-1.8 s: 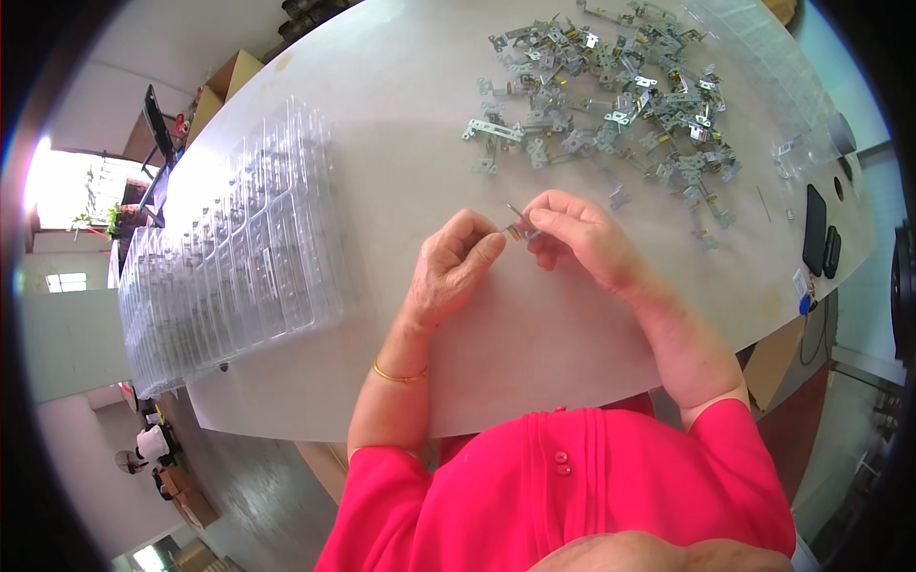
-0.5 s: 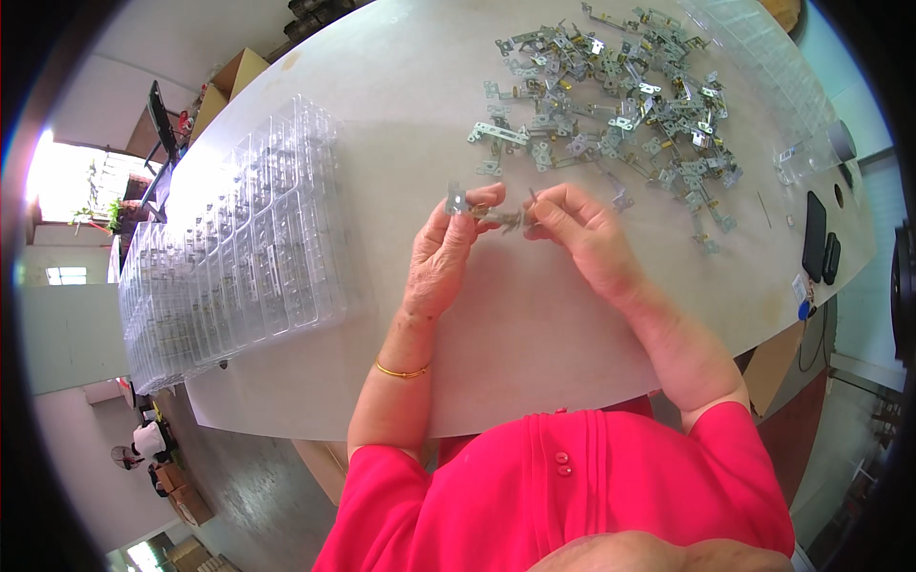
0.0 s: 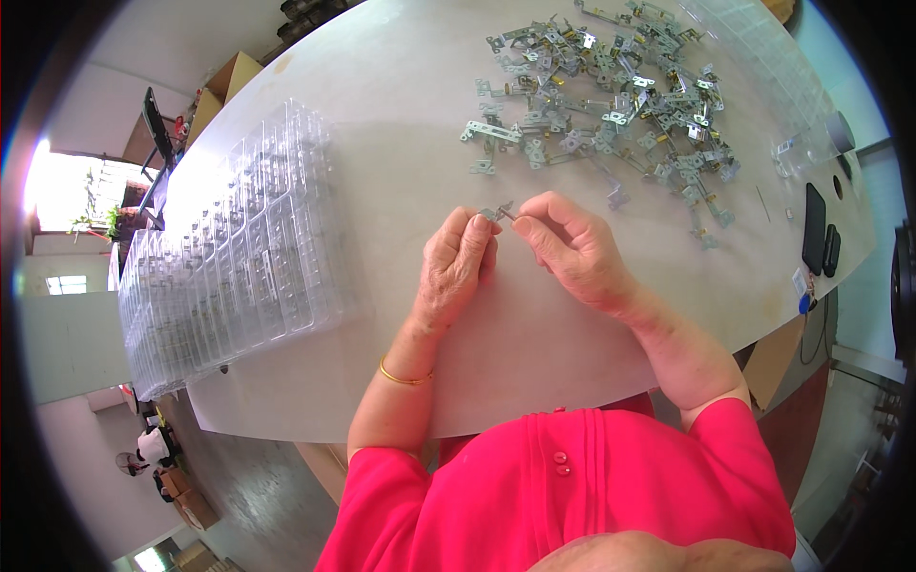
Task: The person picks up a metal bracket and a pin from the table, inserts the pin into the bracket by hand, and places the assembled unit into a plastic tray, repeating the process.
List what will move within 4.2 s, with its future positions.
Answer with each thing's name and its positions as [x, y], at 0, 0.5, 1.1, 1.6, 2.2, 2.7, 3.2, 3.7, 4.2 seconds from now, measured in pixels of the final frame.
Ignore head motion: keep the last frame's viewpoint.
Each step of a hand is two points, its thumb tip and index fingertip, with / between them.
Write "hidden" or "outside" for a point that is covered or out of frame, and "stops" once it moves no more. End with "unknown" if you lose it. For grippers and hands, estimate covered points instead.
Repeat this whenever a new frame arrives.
thin metal pin: [510, 216] [507, 217] [537, 184] [511, 206] [510, 212] [509, 218] [516, 207] [534, 182] [515, 210]
metal bracket: [490, 220] [497, 220] [506, 228] [486, 213] [492, 224] [514, 238] [501, 227] [530, 228] [497, 211]
left hand: [480, 216]/[494, 233] [493, 224]/[488, 227] [506, 229]/[502, 240] [469, 210]/[488, 235] [486, 223]/[487, 239] [506, 239]/[500, 247] [508, 234]/[499, 230] [519, 256]/[532, 223] [506, 237]/[494, 192]
right hand: [521, 226]/[519, 229] [524, 224]/[525, 219] [541, 203]/[540, 200] [524, 217]/[522, 220] [524, 212]/[523, 213] [529, 211]/[517, 226] [530, 210]/[523, 214] [546, 185]/[537, 191] [531, 220]/[530, 212]

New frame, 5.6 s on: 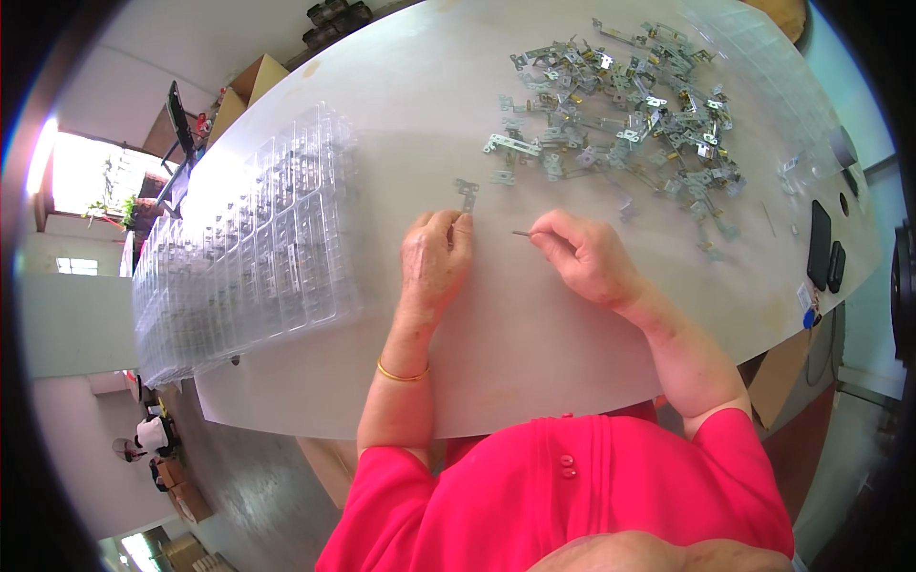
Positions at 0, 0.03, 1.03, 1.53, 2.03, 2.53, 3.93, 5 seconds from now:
thin metal pin: [522, 233] [523, 233] [527, 235] [524, 236] [521, 240] [512, 245] [569, 176] [532, 214]
metal bracket: [465, 203] [467, 203] [451, 217] [302, 245] [307, 255] hidden [327, 260] [327, 260]
metal bracket: [512, 144] [512, 144] [512, 144] [512, 144] [512, 144] [512, 144] [527, 169] [505, 215]
left hand: [466, 218]/[462, 221] [467, 219]/[463, 222] [464, 215]/[455, 212] [325, 231]/[320, 232] [319, 245]/[315, 253] [396, 211]/[391, 212] [517, 173]/[517, 180] [502, 218]/[499, 223]
right hand: [539, 240]/[544, 237] [539, 240]/[544, 237] [541, 239]/[545, 237] [541, 239]/[543, 238] [538, 244]/[540, 243] [531, 251]/[531, 249] [579, 190]/[572, 192] [545, 228]/[549, 226]

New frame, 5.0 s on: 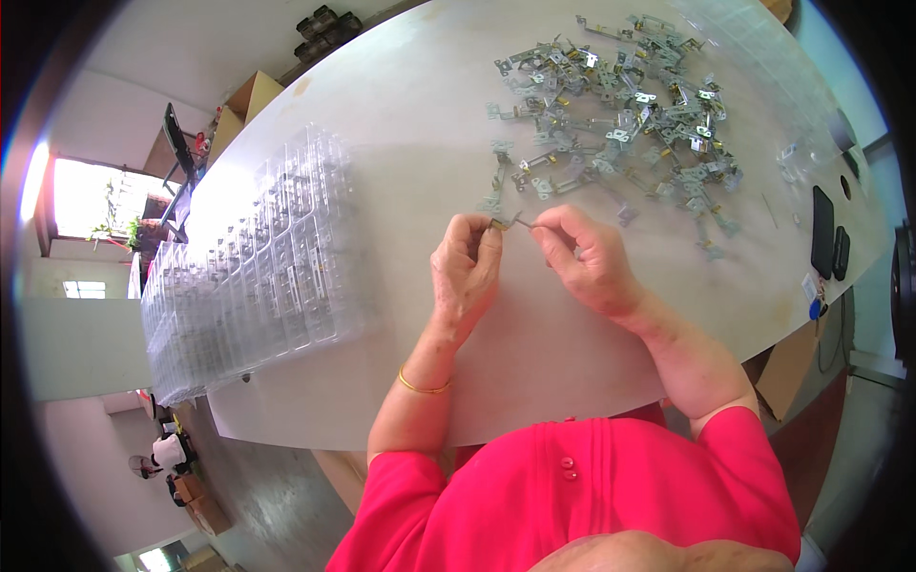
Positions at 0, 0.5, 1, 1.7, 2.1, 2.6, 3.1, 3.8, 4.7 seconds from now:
thin metal pin: [524, 223] [526, 223] [519, 223] [531, 212] [528, 217] [523, 220] [540, 216] [557, 185] [521, 233]
metal bracket: [498, 225] [501, 227] [506, 231] [500, 224] [502, 225] [520, 237] [526, 241] [512, 218] [502, 235]
left hand: [495, 228]/[493, 232] [499, 231]/[499, 237] [506, 238]/[499, 235] [495, 226]/[498, 234] [499, 225]/[499, 234] [515, 242]/[511, 243] [521, 245]/[518, 248] [494, 228]/[508, 195] [502, 237]/[511, 244]
right hand: [538, 235]/[542, 234] [541, 234]/[544, 231] [535, 236]/[534, 224] [544, 221]/[544, 219] [538, 227]/[542, 229] [547, 224]/[533, 231] [551, 218]/[548, 220] [570, 193]/[558, 195] [534, 241]/[536, 236]

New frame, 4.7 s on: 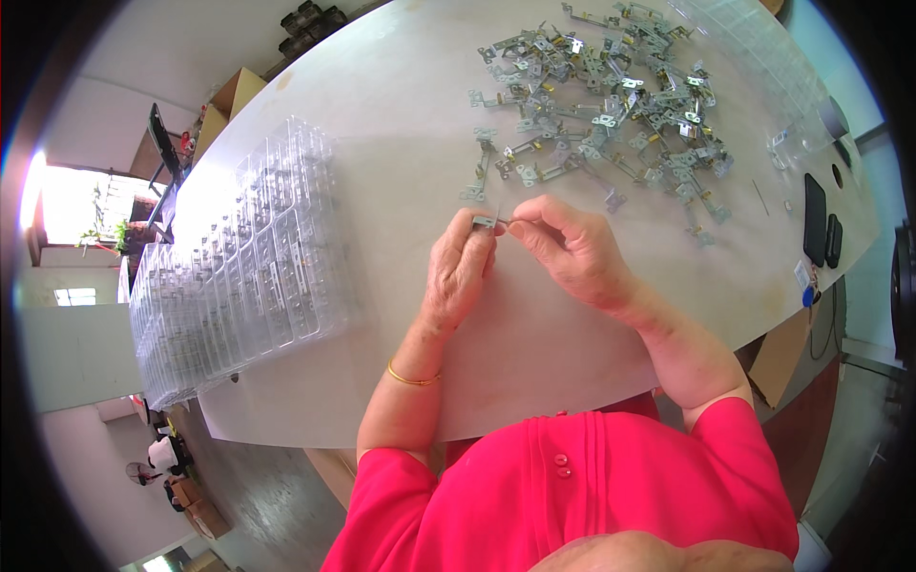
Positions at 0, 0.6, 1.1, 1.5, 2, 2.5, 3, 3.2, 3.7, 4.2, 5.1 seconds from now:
thin metal pin: [504, 222] [501, 229] [505, 210] [504, 215] [504, 226] [518, 204] [523, 200] [529, 188] [508, 218] [505, 224] [810, 505]
metal bracket: [485, 225] [497, 233] [477, 245] [479, 242] [507, 243] [504, 232] [509, 233] [517, 227] [492, 213] [491, 213] [478, 247]
left hand: [485, 226]/[495, 234] [502, 240]/[498, 245] [472, 227]/[489, 242] [477, 231]/[491, 244] [499, 248]/[505, 249] [498, 241]/[497, 246] [508, 255]/[511, 235] [513, 253]/[523, 223] [510, 238]/[490, 192] [506, 236]/[487, 194] [481, 260]/[475, 239]
right hand: [518, 229]/[520, 224] [516, 228]/[515, 221] [519, 221]/[522, 227] [518, 223]/[522, 227] [520, 225]/[513, 230] [528, 208]/[523, 210] [528, 208]/[529, 210] [536, 196]/[534, 195] [527, 223]/[523, 216] [523, 226]/[525, 221] [701, 493]/[688, 500]

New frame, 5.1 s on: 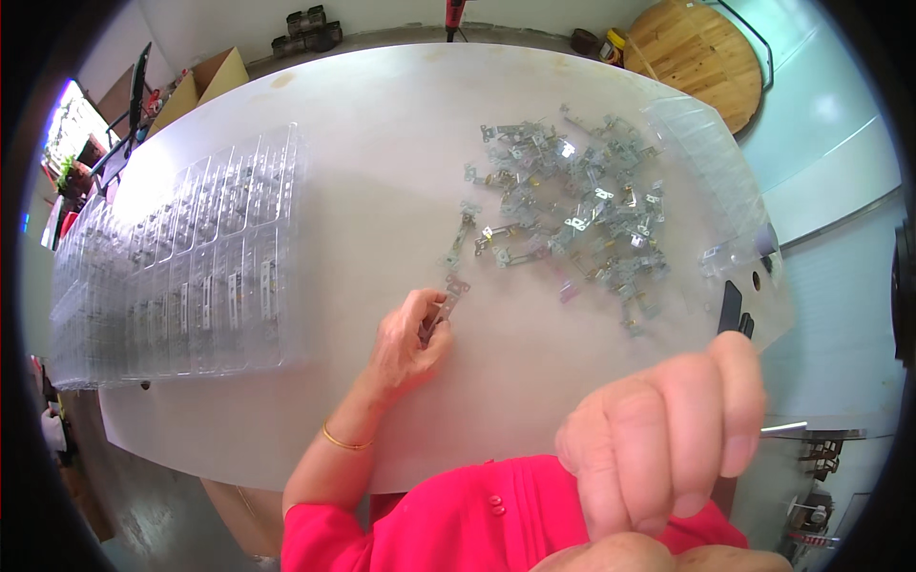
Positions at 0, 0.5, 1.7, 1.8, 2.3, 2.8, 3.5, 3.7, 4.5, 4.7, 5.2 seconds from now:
thin metal pin: [781, 428] [769, 409] [792, 402] [801, 370] [819, 367] [822, 379] hidden hidden [830, 321] [522, 161] [450, 202]
metal bracket: [442, 310] [449, 308] [448, 304] [448, 305] [415, 311] [263, 168] hidden hidden hidden hidden [278, 175]
metal bracket: [459, 240] [459, 240] [459, 240] [459, 240] [459, 240] [459, 240] [459, 240] [459, 240] [468, 223] [445, 223] [449, 246]
left hand: [442, 323]/[441, 302] [441, 324]/[446, 305] [449, 306]/[450, 292] [450, 306]/[451, 291] [417, 319]/[414, 297] [262, 164]/[253, 168] [284, 148]/[262, 149] [405, 188]/[382, 179] [449, 227]/[440, 235] [433, 234]/[423, 241] [447, 242]/[439, 228]
right hand: [731, 444]/[724, 451] [729, 417]/[718, 430] [742, 426]/[743, 410] [740, 407]/[760, 373] [751, 405]/[768, 383] [771, 418]/[782, 383] [791, 391]/[806, 360] [789, 389]/[803, 364] [780, 330]/[786, 317] [539, 183]/[531, 180] [466, 205]/[464, 212]

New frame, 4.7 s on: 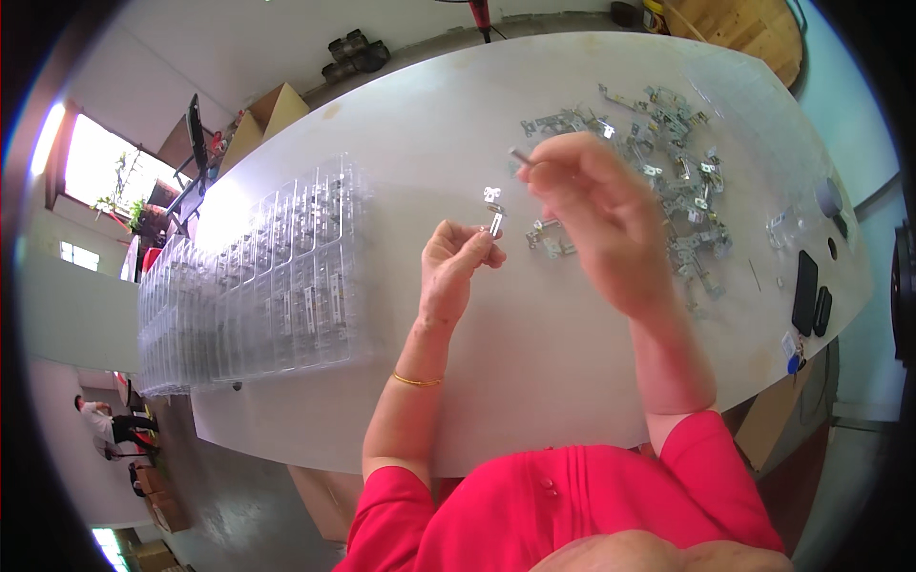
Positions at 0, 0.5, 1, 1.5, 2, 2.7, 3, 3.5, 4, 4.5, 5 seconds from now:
thin metal pin: [521, 157] [495, 201] [515, 202] [521, 223] [537, 240] [551, 235] [548, 237] [546, 239] [548, 242] [546, 249] [543, 256]
metal bracket: [494, 222] [497, 242] [483, 222] [498, 231] [525, 243] [519, 238] [521, 239] [528, 246] [538, 256] [556, 276] [534, 256]
left hand: [486, 233]/[480, 240] [499, 239]/[494, 226] [489, 231]/[497, 225] [502, 244]/[495, 227] [522, 262]/[523, 237] [516, 252]/[524, 242] [518, 253]/[524, 243] [522, 263]/[519, 240] [530, 274]/[532, 252] [548, 292]/[556, 270] [533, 268]/[535, 259]
right hand: [540, 175]/[535, 173] [508, 202]/[510, 208] [524, 210]/[526, 213] [530, 226]/[534, 230] [547, 247]/[548, 240] [559, 247]/[559, 246] [555, 248]/[557, 249] [555, 248]/[558, 250] [564, 242]/[551, 250] [579, 233]/[574, 245] [556, 256]/[555, 258]

